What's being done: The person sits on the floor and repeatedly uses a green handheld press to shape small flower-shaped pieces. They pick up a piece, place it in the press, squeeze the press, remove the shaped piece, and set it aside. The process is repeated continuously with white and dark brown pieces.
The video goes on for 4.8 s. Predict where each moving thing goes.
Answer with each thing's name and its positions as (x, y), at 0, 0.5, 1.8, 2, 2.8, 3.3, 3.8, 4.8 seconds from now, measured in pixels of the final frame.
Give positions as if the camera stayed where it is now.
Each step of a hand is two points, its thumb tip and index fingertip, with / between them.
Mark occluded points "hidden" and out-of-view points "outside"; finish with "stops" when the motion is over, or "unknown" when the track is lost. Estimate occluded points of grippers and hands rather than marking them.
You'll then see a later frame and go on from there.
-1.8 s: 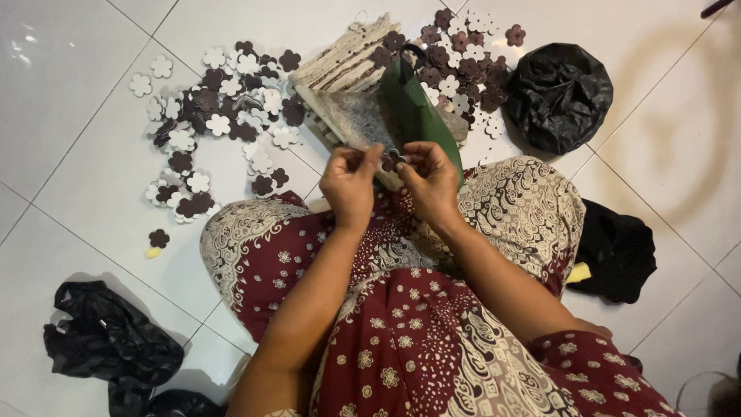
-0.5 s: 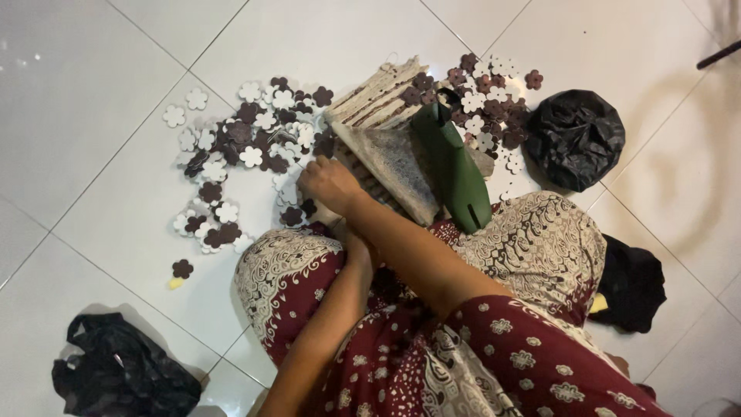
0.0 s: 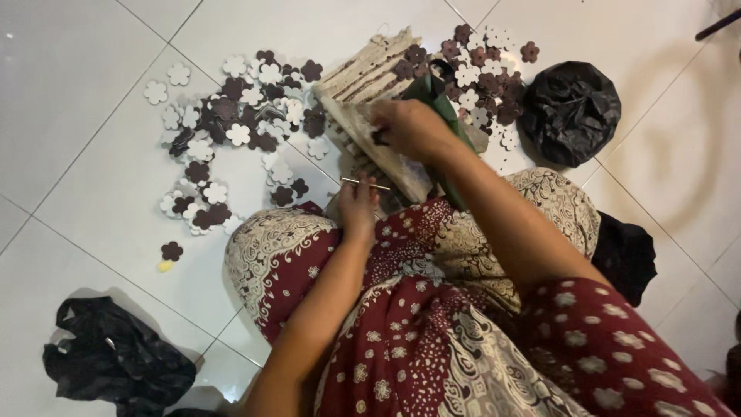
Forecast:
green shoe last: (440, 116) (440, 116) (447, 129) (448, 129) (491, 130) (449, 187) (520, 177) (444, 180)
thin metal punch: (365, 183) (350, 172) (384, 162) (391, 163) (402, 165) (405, 164) stops
dark brown flower piece: (380, 137) hidden (398, 172) (398, 172) hidden hidden hidden hidden
left hand: (364, 174)/(368, 179) (365, 172)/(365, 166) (391, 164)/(389, 159) (397, 166)/(395, 160) (403, 169)/(401, 159) (398, 173)/(399, 170) (407, 170)/(407, 161) (404, 174)/(403, 166)
right hand: (381, 134)/(374, 129) (401, 166)/(391, 154) (422, 183)/(459, 134) (414, 189)/(460, 131) (452, 200)/(497, 137) (446, 248)/(467, 182) (473, 255)/(513, 180) (440, 242)/(463, 190)

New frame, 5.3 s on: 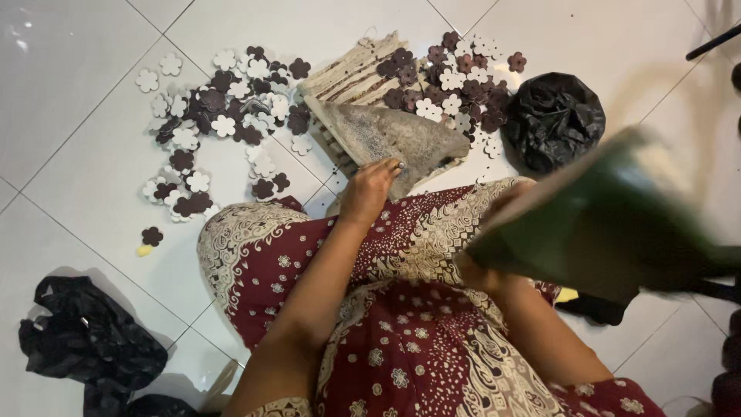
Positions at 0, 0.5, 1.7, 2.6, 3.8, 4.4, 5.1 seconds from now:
green shoe last: (596, 220) (434, 138) (420, 135) (420, 135) (420, 135) (424, 140) (422, 134)
thin metal punch: (398, 166) (386, 163) (359, 154) (376, 192) (356, 182) (362, 163) (366, 161)
left hand: (398, 172)/(397, 164) (389, 169)/(390, 165) (366, 154)/(363, 153) (381, 178)/(382, 177) (359, 180)/(363, 177) (371, 164)/(373, 159) (375, 164)/(375, 159)
right hand: (461, 258)/(506, 197) (424, 197)/(464, 147) (402, 183)/(408, 168) (281, 174)/(263, 162) (396, 162)/(392, 163) (428, 174)/(457, 136) (403, 193)/(444, 133)

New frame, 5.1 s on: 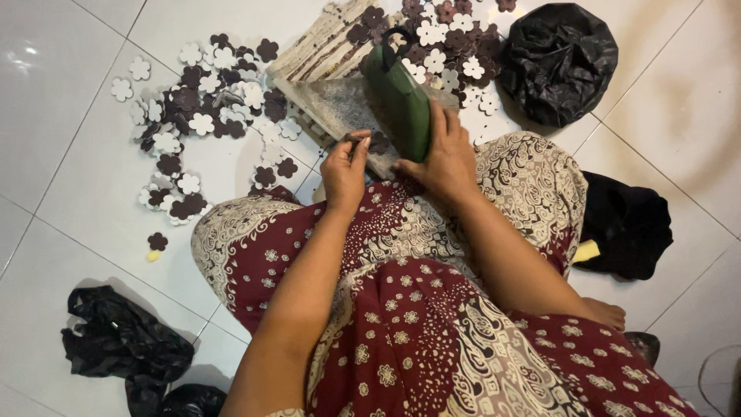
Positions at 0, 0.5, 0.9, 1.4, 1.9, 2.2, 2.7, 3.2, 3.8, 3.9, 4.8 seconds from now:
green shoe last: (399, 102) (432, 82) (417, 92) (436, 105) (412, 152) (416, 144) (457, 140) (484, 143) (506, 105) (501, 115) (409, 89)
thin metal punch: (357, 138) (357, 134) (371, 134) (387, 134) (391, 134) (393, 134) (396, 135) (399, 134) (399, 133) (399, 135) (369, 131)
left hand: (366, 140)/(366, 134) (364, 139)/(365, 134) (376, 138)/(369, 141) (383, 142)/(383, 139) (379, 146)/(384, 137) (381, 145)/(385, 141) (394, 144)/(399, 132) (398, 144)/(402, 133) (397, 145)/(401, 132) (398, 142)/(402, 129) (377, 138)/(377, 124)
right hand: (399, 166)/(434, 95) (421, 148)/(460, 90) (415, 158)/(452, 91) (437, 200)/(479, 126) (426, 215)/(452, 146) (427, 210)/(454, 138) (435, 218)/(449, 161) (437, 222)/(447, 200) (445, 212)/(480, 150) (435, 209)/(469, 149) (399, 148)/(406, 117)

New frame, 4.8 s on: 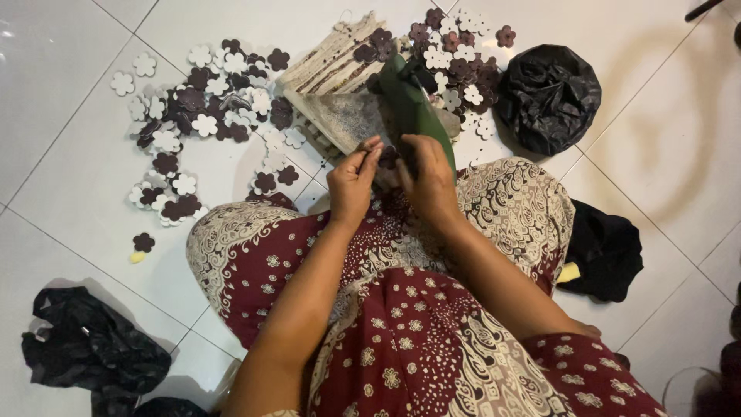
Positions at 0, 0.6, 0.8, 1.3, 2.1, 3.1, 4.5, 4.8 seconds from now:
green shoe last: (413, 110) (413, 110) (413, 110) (413, 110) (409, 112) (587, 205) (535, 160) (410, 156)
thin metal punch: (369, 146) (357, 150) (355, 154) (350, 153) (362, 148) (389, 153) stops
left hand: (377, 153)/(377, 139) (368, 148)/(364, 146) (362, 152)/(359, 143) (361, 154)/(360, 145) (371, 151)/(369, 141) (392, 159)/(393, 149) (396, 160)/(396, 152) (390, 159)/(389, 149)
right hand: (397, 164)/(407, 135) (403, 164)/(410, 145) (404, 166)/(412, 144) (401, 155)/(407, 133) (409, 159)/(440, 121) (436, 240)/(483, 177) (442, 231)/(473, 188) (425, 224)/(449, 157)

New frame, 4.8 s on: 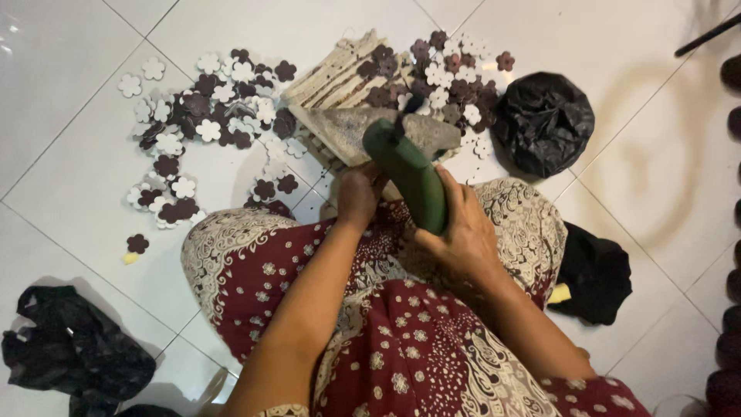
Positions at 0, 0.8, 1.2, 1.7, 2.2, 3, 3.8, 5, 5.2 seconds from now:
green shoe last: (409, 171) (411, 129) (411, 129) (411, 129) (443, 113) (402, 125) (414, 118) stops
thin metal punch: (390, 168) (375, 173) (345, 158) (332, 175) (333, 166) (318, 147) (281, 181) (278, 171) (288, 162)
folded cloth work pad: (353, 110) (353, 110) (353, 110) (353, 110) (362, 121) (358, 124) stops
left hand: (388, 173)/(388, 163) (389, 171)/(385, 162) (348, 153)/(354, 152) (365, 170)/(333, 164) (363, 171)/(325, 156) (335, 149)/(314, 126) (282, 183)/(270, 166) (280, 172)/(265, 151) (291, 169)/(284, 146)
right hand: (421, 238)/(447, 175) (399, 171)/(408, 155) (404, 176)/(409, 160) (422, 143)/(467, 106) (429, 175)/(454, 142) (404, 184)/(440, 132) (325, 173)/(320, 147) (359, 161)/(358, 161) (373, 160)/(373, 161)

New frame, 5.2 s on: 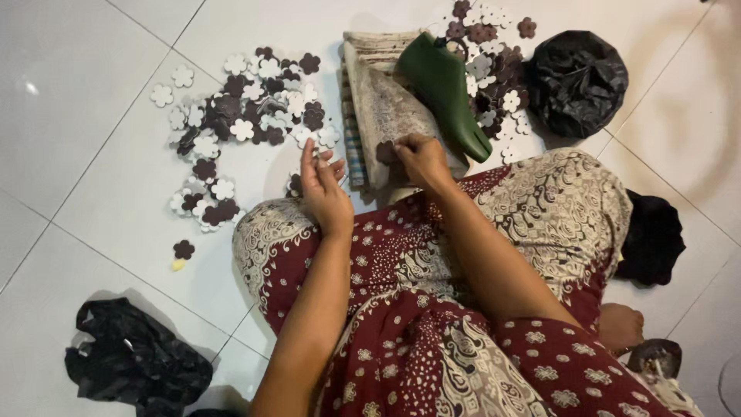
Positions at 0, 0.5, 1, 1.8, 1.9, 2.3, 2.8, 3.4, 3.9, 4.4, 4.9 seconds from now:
green shoe last: (443, 93) (443, 93) (443, 93) (443, 93) (443, 93) (443, 93) (434, 83) (457, 106) (424, 144) (433, 132) (419, 146)
thin metal punch: (317, 156) (327, 151) (339, 152) (357, 145) (359, 145) (374, 144) (384, 143) (394, 140) hidden hidden hidden
left hand: (321, 162)/(311, 141) (331, 157)/(323, 137) (343, 150)/(334, 135) (354, 144)/(346, 129) (356, 144)/(349, 129) (377, 148)/(375, 132) (385, 149)/(385, 132) (395, 151)/(396, 140) stops
right hand: (398, 147)/(398, 148) (426, 202)/(435, 209) (427, 218)/(431, 214) (421, 210)/(423, 209) (422, 210)/(425, 209) (423, 208)/(425, 204) (430, 132)/(471, 94) (462, 182)/(492, 126) (450, 205)/(467, 135) (454, 205)/(472, 139) (445, 207)/(459, 139)

